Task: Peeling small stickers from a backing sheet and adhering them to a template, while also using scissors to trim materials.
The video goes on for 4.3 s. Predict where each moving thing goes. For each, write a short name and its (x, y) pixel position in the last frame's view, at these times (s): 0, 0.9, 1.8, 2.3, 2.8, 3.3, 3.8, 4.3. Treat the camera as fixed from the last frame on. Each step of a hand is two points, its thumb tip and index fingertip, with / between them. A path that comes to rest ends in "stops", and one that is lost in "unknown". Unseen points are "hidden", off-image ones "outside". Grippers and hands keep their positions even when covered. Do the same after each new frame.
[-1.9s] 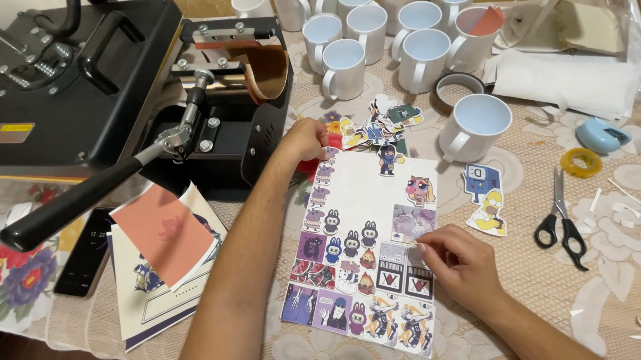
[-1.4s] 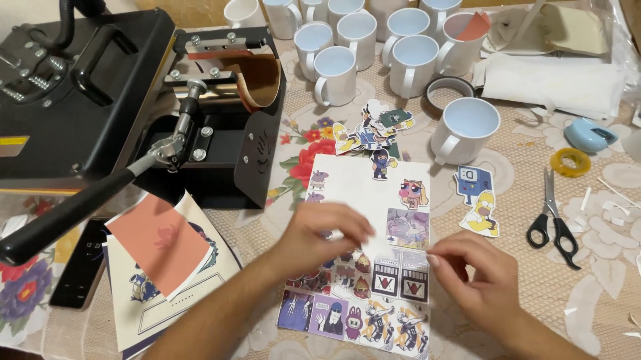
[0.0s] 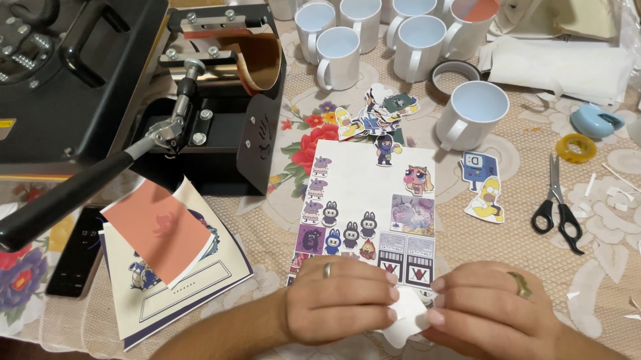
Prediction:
small purple pig sticker: (406, 316) (351, 176) (329, 146) stops
left hand: (385, 319)/(391, 312) (333, 201)/(320, 173) (349, 196)/(327, 166) (352, 197)/(328, 166) (351, 197)/(328, 167) (349, 195)/(327, 165) (352, 200)/(327, 166) (352, 200)/(327, 167)
right hand: (419, 328)/(433, 314) (357, 179)/(357, 171) (337, 140)/(338, 138) (336, 141)/(338, 140) (332, 143)/(336, 141) (331, 140)/(326, 129) (328, 145)/(326, 141) (348, 134)/(344, 138)

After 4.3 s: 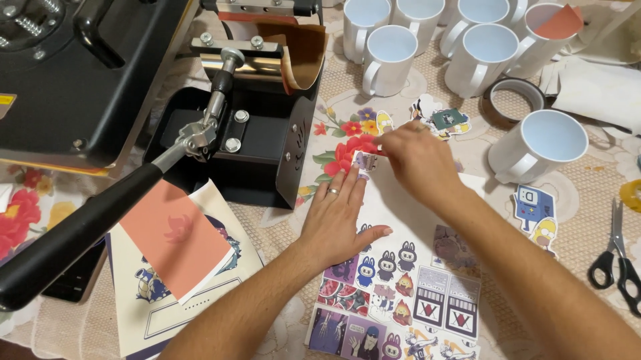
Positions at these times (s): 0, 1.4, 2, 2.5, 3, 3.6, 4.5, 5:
left hand: (392, 229)/(362, 184) (383, 219)/(360, 183) (385, 218)/(363, 181) (385, 219)/(363, 181) (349, 190)/(341, 162) (390, 202)/(373, 160) (394, 167)/(369, 135) (396, 208)/(378, 229)
right hand: (389, 150)/(384, 153) (376, 187)/(362, 167) (371, 173)/(363, 165) (371, 174)/(365, 167) (385, 167)/(367, 168) (508, 282)/(499, 257) (634, 246)/(635, 232) (619, 265)/(615, 264)

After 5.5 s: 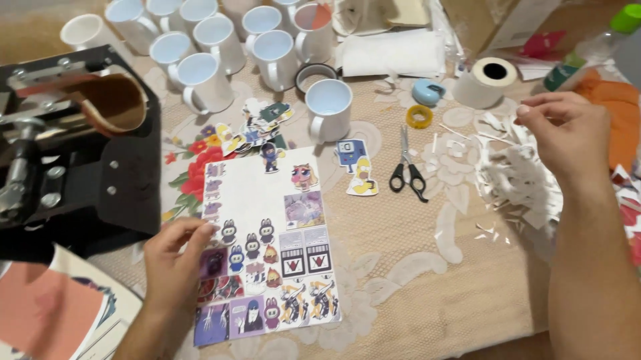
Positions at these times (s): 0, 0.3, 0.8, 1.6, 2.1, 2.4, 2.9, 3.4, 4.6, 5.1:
black-handled scissors: (406, 165) (406, 165) (406, 165) (406, 165) (406, 165) (406, 165) (406, 165) (406, 165) (414, 158) (425, 142)
narrow white paper strip: hidden hidden hidden (348, 225) (276, 264) (289, 259) (252, 251) (255, 264) (258, 270) (259, 252)
left hand: (211, 227)/(215, 228) (185, 227)/(190, 231) (185, 229)/(186, 230) (262, 275)/(272, 253) (277, 271)/(279, 264) (279, 270)/(283, 267) (255, 259)/(249, 244) (257, 260)/(259, 233) (263, 269)/(268, 251) (265, 272)/(266, 245)
right hand: (522, 109)/(519, 115) (534, 127)/(536, 109) (487, 125)/(495, 127) (348, 223)/(348, 224) (285, 265)/(287, 266) (304, 258)/(301, 258) (427, 179)/(434, 177) (421, 171)/(424, 150) (425, 178)/(430, 180) (417, 166)/(431, 151)

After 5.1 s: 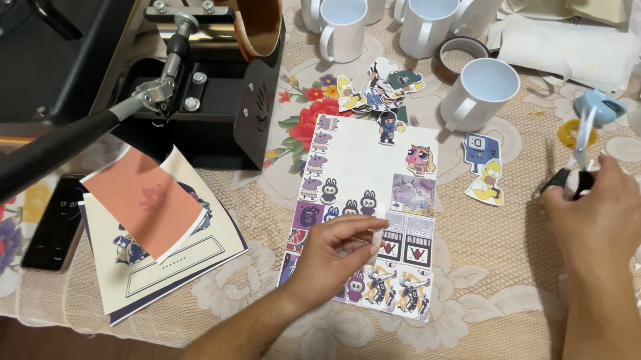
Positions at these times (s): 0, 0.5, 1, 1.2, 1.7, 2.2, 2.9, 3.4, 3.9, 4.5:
black-handled scissors: (578, 165) (447, 292) (426, 290) (427, 286) (429, 282) (430, 281) (432, 283) (569, 183) (549, 191) (550, 196)
narrow white paper strip: (379, 226) (367, 244) (378, 246) (374, 253) (374, 250) (378, 253) (379, 256) (399, 282) (466, 289) (466, 289)
tiny snippet of white adhesive paper: hidden hidden hidden hidden hidden hidden hidden hidden (440, 219) (279, 252)
left hand: (378, 248)/(386, 221) (366, 256)/(379, 228) (368, 263)/(389, 237) (367, 262)/(389, 238) (373, 254)/(388, 232) (372, 260)/(389, 217) (374, 264)/(395, 237) (410, 271)/(423, 243) (435, 227)/(445, 210) (274, 253)/(274, 246)
right hand: (563, 190)/(589, 178) (453, 332)/(452, 314) (429, 321)/(416, 308) (429, 317)/(424, 308) (426, 316)/(414, 302) (428, 312)/(419, 301) (429, 311)/(415, 298) (543, 202)/(561, 183) (541, 207)/(559, 203) (315, 344)/(291, 297)

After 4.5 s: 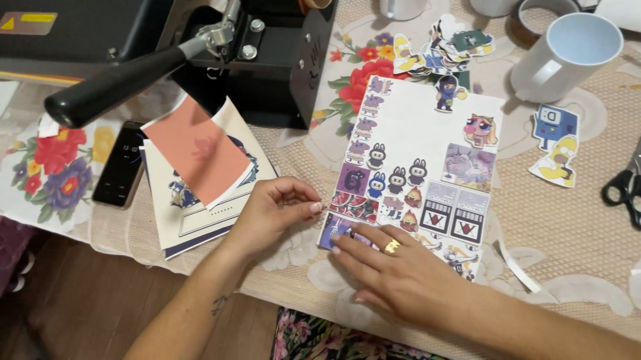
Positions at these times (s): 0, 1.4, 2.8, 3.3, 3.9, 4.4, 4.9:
tiny snippet of white adhesive paper: (324, 208) (467, 205) (458, 217) (463, 204) (447, 174) (443, 152) (459, 187)
left hand: (319, 208)/(320, 202) (466, 204)/(465, 206) (452, 213)/(453, 218) (461, 201)/(458, 204) (449, 173)/(445, 170) (443, 149)/(448, 146) (448, 225)/(459, 190)
right hand: (352, 299)/(333, 251) (470, 210)/(465, 215) (475, 222)/(472, 218) (468, 212)/(487, 184) outside outside (525, 209)/(465, 186)

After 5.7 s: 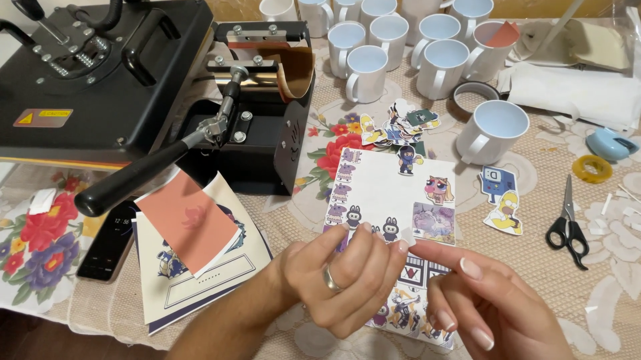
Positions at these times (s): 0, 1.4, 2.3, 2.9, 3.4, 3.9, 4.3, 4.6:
tiny snippet of white adhesive paper: (408, 240) (421, 276) (429, 268) (419, 258) (424, 261) (461, 230) (456, 242) (466, 243)
left hand: (393, 271)/(400, 245) (417, 297)/(416, 283) (423, 272)/(406, 242) (416, 259)/(393, 219) (416, 264)/(395, 219) (381, 192)/(370, 167) (382, 129)/(385, 129) (402, 118)/(391, 108)
right hand: (464, 267)/(414, 246) (424, 276)/(423, 277) (434, 273)/(428, 264) (441, 258)/(428, 257) (456, 259)/(437, 261) (464, 233)/(473, 231) (455, 256)/(461, 244) (468, 250)/(469, 244)

